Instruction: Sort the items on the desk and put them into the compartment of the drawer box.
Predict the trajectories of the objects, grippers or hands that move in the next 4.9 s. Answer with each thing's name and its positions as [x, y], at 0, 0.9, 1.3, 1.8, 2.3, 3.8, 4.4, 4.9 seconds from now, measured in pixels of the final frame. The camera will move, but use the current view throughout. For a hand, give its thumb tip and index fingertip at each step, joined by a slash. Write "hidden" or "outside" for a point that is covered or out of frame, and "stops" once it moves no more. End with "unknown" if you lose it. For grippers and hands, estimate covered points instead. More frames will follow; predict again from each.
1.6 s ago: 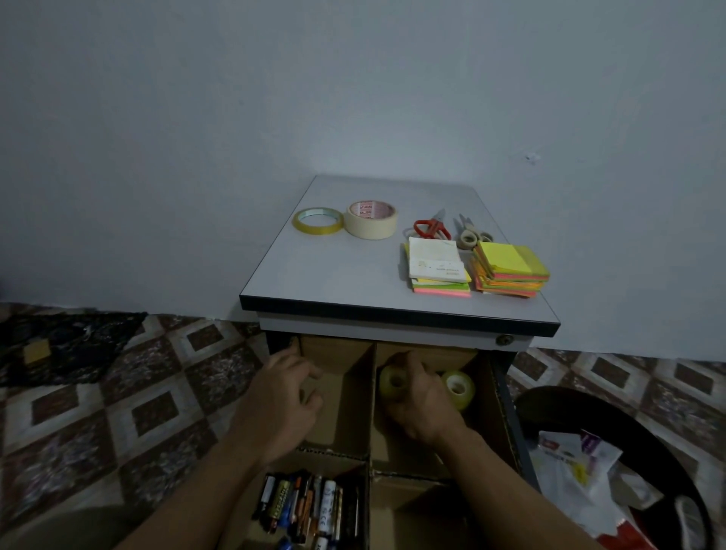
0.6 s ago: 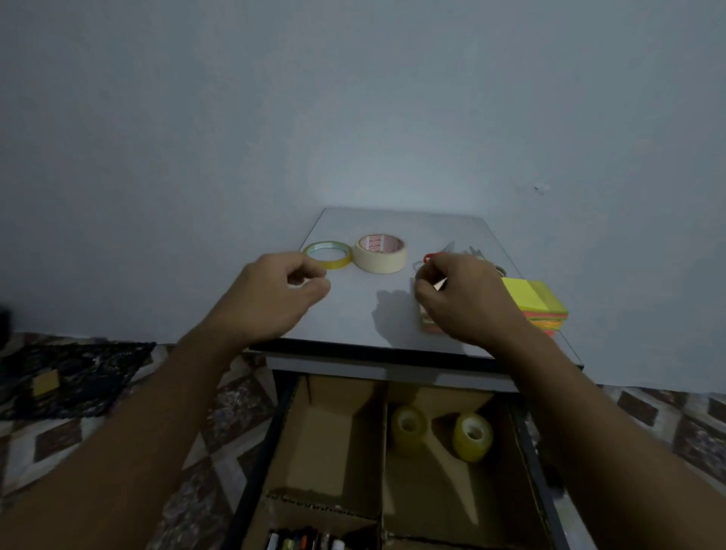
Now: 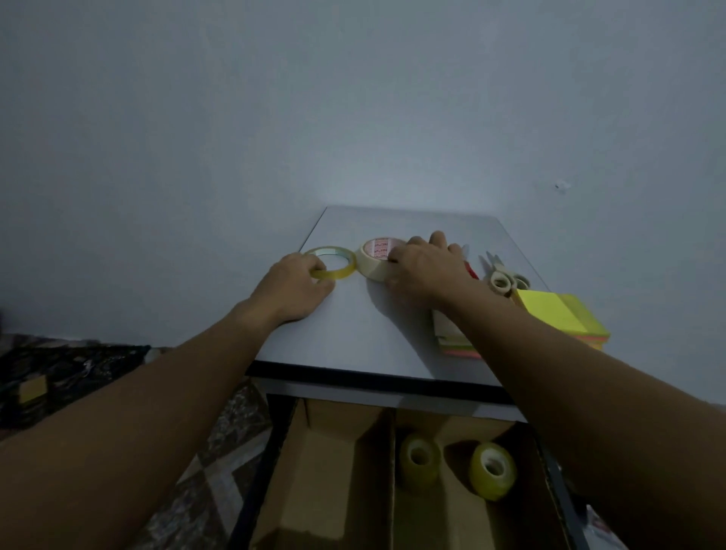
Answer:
thin yellow tape ring: [331, 262] [301, 294] [323, 374] [344, 434] [364, 461] [453, 516] stops
cream masking tape roll: [380, 259] [413, 288] [466, 457] [457, 535] [452, 522] [451, 515] stops
left hand: [330, 279]/[325, 272] [292, 309]/[289, 310] [309, 415]/[306, 404] [335, 492]/[331, 478] [358, 523]/[356, 502] outside/[458, 549] [460, 513]/[453, 501] [447, 287]/[439, 278]
right hand: [387, 272]/[392, 253] [421, 320]/[428, 309] [481, 521]/[490, 511] outside outside/[485, 544] [564, 506]/[554, 486] [560, 509]/[549, 491] [578, 306]/[564, 302]

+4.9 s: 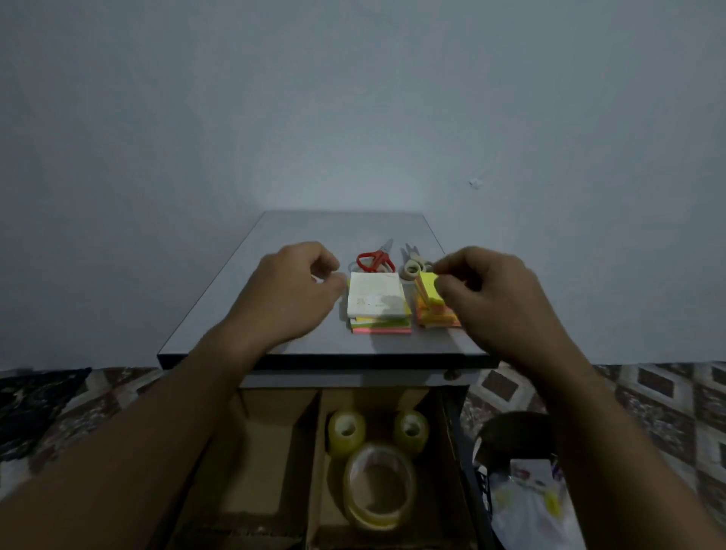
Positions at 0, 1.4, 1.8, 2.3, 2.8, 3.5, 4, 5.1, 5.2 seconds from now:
red-handled scissors: [377, 260] [375, 238] [324, 230] [245, 377] [236, 447] [262, 466] [244, 495] stops
white-handled scissors: [413, 264] [421, 242] [409, 239] [391, 301] [374, 359] [366, 373] [352, 393] [276, 467] [274, 463]
left hand: [344, 270]/[340, 264] [385, 235]/[355, 240] [320, 228]/[303, 236] [234, 403]/[221, 395] [226, 495]/[219, 470] [260, 484]/[237, 471] [241, 448]/[247, 437] [196, 440]/[208, 421] [196, 442]/[209, 423]
right hand: [440, 275]/[430, 273] [415, 245]/[426, 247] [404, 240]/[413, 246] [389, 313]/[391, 313] [372, 373]/[375, 367] [360, 392]/[362, 379] [341, 413]/[345, 395] [254, 469]/[279, 463] [249, 468]/[271, 468]

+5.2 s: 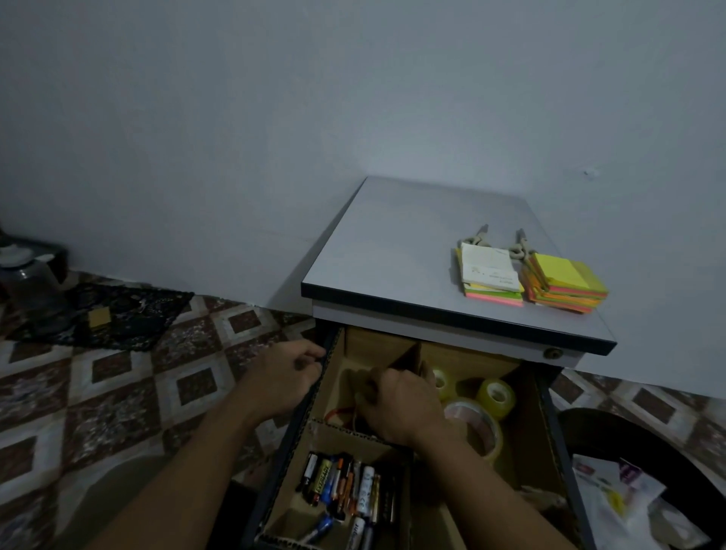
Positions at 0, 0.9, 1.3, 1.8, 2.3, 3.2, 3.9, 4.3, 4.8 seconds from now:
white-handled scissors: [478, 237] [478, 237] [481, 241] [478, 235] [462, 187] [353, 383] [358, 410] stops
white-handled scissors: [522, 245] [522, 245] [521, 247] [515, 241] [530, 203] [471, 286] [469, 335] [391, 390] [368, 396]
left hand: [318, 361]/[326, 349] [461, 216]/[458, 210] [492, 240]/[471, 238] [477, 243]/[465, 240] [459, 198]/[455, 194] [359, 396]/[357, 382] [373, 391]/[360, 396] [329, 351]/[339, 353] [327, 365]/[333, 355]
right hand: [358, 392]/[372, 397] [538, 225]/[530, 227] [517, 242]/[540, 249] [512, 255]/[531, 248] [522, 216]/[532, 210] [473, 316]/[475, 287] [472, 362]/[473, 330] [391, 401]/[392, 386] [367, 400]/[382, 395]

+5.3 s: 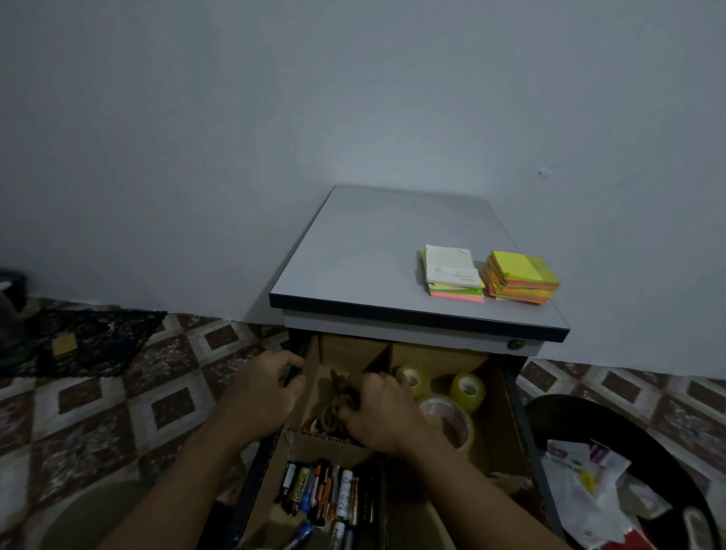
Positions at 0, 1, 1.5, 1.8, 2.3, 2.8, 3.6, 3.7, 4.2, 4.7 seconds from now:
white-topped notepad stack: [453, 272] [453, 272] [463, 276] [467, 287] [479, 305] [479, 314] [486, 329] [487, 333] [494, 381] [527, 526]
yellow-topped sticky note stack: [521, 277] [521, 277] [518, 283] [521, 294] [528, 309] [526, 316] [525, 334] [523, 338] [530, 372] [579, 395]
left hand: [302, 376]/[305, 361] [444, 259]/[434, 242] [458, 271]/[445, 255] [457, 282]/[450, 262] [459, 299]/[455, 275] [450, 309]/[445, 285] [438, 330]/[457, 305] [439, 334]/[452, 295] [435, 361]/[443, 314] [437, 454]/[468, 410]
right hand: [341, 401]/[342, 400] [534, 253]/[536, 243] [514, 272]/[517, 258] [520, 283]/[518, 265] [529, 300]/[543, 292] [523, 306]/[544, 293] [530, 342]/[556, 293] [528, 344]/[548, 295] [535, 375]/[539, 324] [589, 402]/[590, 345]

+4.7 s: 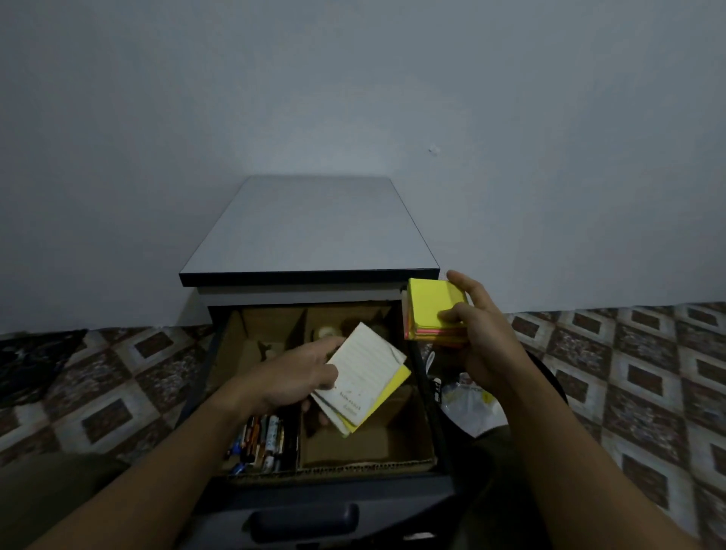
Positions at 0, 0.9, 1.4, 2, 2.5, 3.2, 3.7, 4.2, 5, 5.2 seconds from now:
white-topped notepad stack: [361, 378] [371, 443] [371, 446] [343, 448] [343, 448] hidden hidden hidden hidden hidden
yellow-topped sticky note stack: [436, 310] [416, 321] [406, 334] [385, 387] [376, 423] [365, 438] [374, 441] [348, 446] stops
left hand: [335, 374]/[360, 339] [344, 436]/[354, 434] [366, 439]/[375, 426] [324, 373]/[338, 380] [335, 403]/[341, 383] [354, 438]/[370, 406] [347, 456]/[368, 413] [361, 444]/[365, 418] [287, 431]/[276, 375] [286, 430]/[272, 369]
right hand: [442, 313]/[441, 272] [423, 325]/[422, 284] [415, 335]/[410, 293] [403, 379]/[376, 334] [398, 418]/[381, 387] [392, 378]/[388, 369] [394, 358]/[389, 352] [394, 365]/[386, 352] [338, 442]/[352, 397] [341, 437]/[359, 389]

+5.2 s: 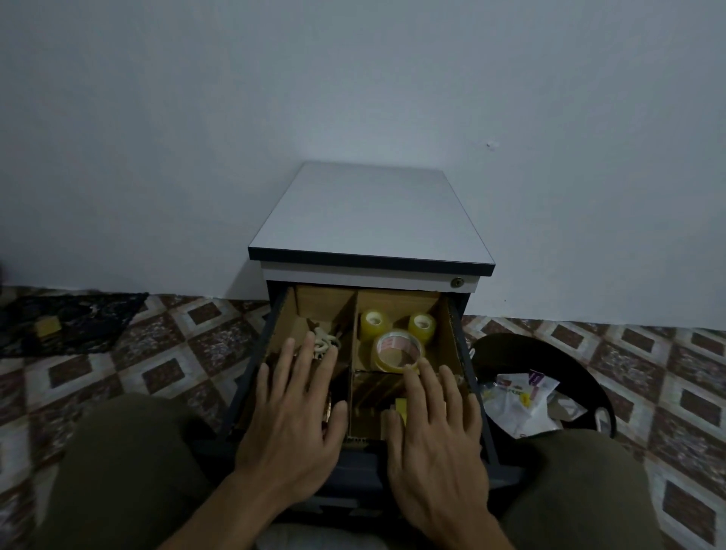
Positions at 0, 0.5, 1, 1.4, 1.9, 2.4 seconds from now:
drawer with cardboard dividers: [354, 386] [357, 353] [365, 312] [365, 309] [366, 306] [365, 300]
left hand: [343, 398]/[331, 341] [341, 345]/[333, 297] [351, 282]/[342, 242] [334, 307]/[346, 245] [332, 308]/[318, 239] [341, 267]/[326, 231]
right hand: [391, 412]/[409, 371] [396, 350]/[413, 313] [391, 296]/[409, 259] [400, 317]/[407, 255] [399, 315]/[417, 243] [396, 280]/[407, 242]

